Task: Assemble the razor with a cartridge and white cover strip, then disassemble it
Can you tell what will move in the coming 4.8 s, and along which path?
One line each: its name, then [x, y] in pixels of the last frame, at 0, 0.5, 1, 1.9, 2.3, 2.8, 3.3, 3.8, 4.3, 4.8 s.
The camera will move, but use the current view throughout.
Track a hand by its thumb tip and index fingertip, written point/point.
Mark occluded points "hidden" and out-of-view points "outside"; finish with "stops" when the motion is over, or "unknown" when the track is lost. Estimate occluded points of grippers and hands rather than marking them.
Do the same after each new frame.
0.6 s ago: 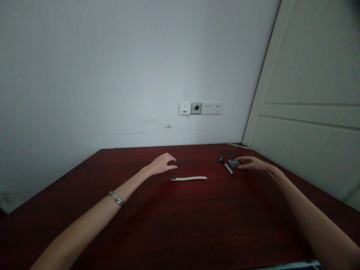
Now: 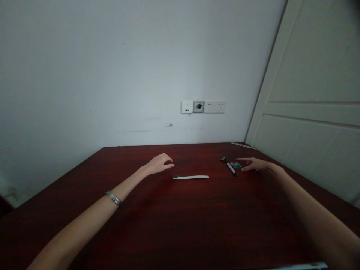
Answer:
white toothbrush: [191, 177] [191, 177] [192, 177] [256, 168] [254, 169] [249, 166] [250, 171] stops
left hand: [174, 165]/[173, 163] [165, 164]/[163, 156] [162, 165]/[160, 159] [162, 165]/[161, 161] [161, 165]/[161, 163] [160, 166]/[162, 165] stops
right hand: [243, 169]/[237, 160] [203, 176]/[198, 170] [200, 178]/[200, 179] [256, 169]/[257, 173] [254, 171]/[256, 175] [247, 165]/[250, 166] [198, 163]/[197, 160] [194, 171]/[191, 167] stops

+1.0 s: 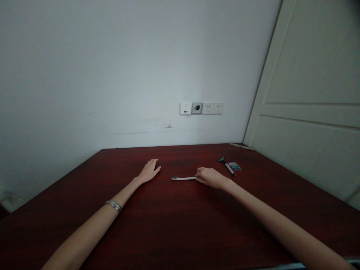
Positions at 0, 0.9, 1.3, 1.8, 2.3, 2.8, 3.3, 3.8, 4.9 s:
white toothbrush: [190, 178] [254, 169] [251, 170] [246, 167] [244, 176] stops
right hand: [198, 179]/[197, 180] [252, 170]/[254, 174] [250, 171]/[253, 175] [244, 166]/[247, 167] [195, 164]/[195, 161] [191, 172]/[189, 168] [192, 172]/[189, 168] [191, 172]/[189, 169] [220, 161]/[219, 159]

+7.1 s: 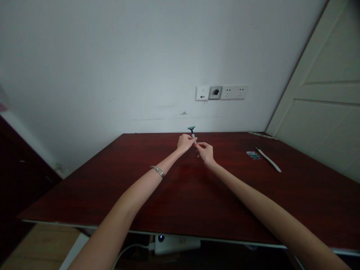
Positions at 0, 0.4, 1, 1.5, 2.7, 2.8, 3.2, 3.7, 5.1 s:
black and silver razor handle: [193, 137] [188, 143] [178, 157] [179, 157] [179, 158] [179, 158] [179, 158] [180, 158] [182, 156]
clear case of teal razor cartridges: [254, 155] [254, 155] [254, 155] [254, 154] [234, 150] [222, 150] [195, 153] stops
teal and black razor cartridge head: [191, 127] [186, 134] [180, 149] [182, 150] [182, 149] stops
left hand: [197, 138]/[194, 142] [189, 142]/[187, 147] [180, 158]/[177, 159] [180, 159]/[178, 160] [178, 144]/[177, 149] [178, 144]/[177, 150] [179, 148]/[175, 152] [183, 154]/[179, 155] [184, 153]/[180, 154]
right hand: [194, 143]/[195, 145] [201, 144]/[201, 148] [241, 153]/[239, 148] [253, 161]/[246, 150] [235, 152]/[232, 144] [223, 154]/[220, 144] [195, 158]/[191, 147] [193, 158]/[190, 147] [263, 156]/[267, 156]

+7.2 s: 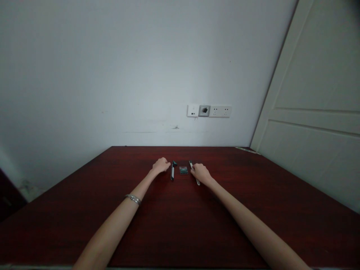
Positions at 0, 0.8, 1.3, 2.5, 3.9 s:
black and silver razor handle: [173, 172] [171, 172] [172, 171] [189, 157] [189, 168]
teal and black razor cartridge head: [175, 163] [173, 163] [173, 163] [190, 145] [186, 156]
left hand: [169, 164]/[167, 170] [176, 173]/[169, 175] [173, 174]/[170, 173] [189, 161]/[185, 168] [182, 147]/[193, 150]
right hand: [193, 170]/[194, 171] [198, 167]/[197, 167] [198, 167]/[196, 165] [190, 155]/[188, 154] [186, 157]/[187, 167]

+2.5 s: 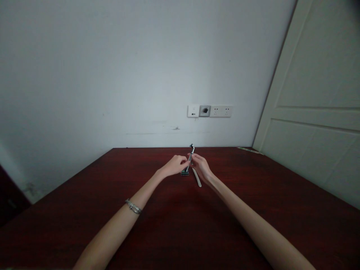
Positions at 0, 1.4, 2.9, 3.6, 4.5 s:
black and silver razor handle: [191, 157] [190, 169] [197, 166] [198, 166] [194, 161]
teal and black razor cartridge head: [191, 146] [187, 157] [170, 165] [170, 169] [169, 171]
left hand: [190, 162]/[187, 169] [183, 148]/[195, 151] [167, 155]/[175, 158] [168, 155]/[176, 161] [172, 154]/[174, 154]
right hand: [191, 155]/[189, 155] [188, 158]/[189, 168] [197, 154]/[194, 164] [198, 155]/[195, 164] [193, 154]/[190, 155]

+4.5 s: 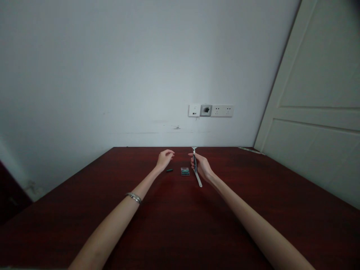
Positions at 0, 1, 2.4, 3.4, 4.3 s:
black and silver razor handle: [195, 160] [189, 162] [182, 159] stops
white toothbrush: [197, 177] [197, 177] [196, 171] [196, 152] [198, 155]
left hand: [173, 154]/[174, 154] [191, 168]/[190, 160] [185, 162]/[185, 159] [180, 162]/[183, 158] [182, 163]/[184, 160]
right hand: [194, 153]/[190, 155] [187, 158]/[188, 156] [196, 172]/[196, 171] [203, 156]/[192, 150] [204, 157]/[195, 152]

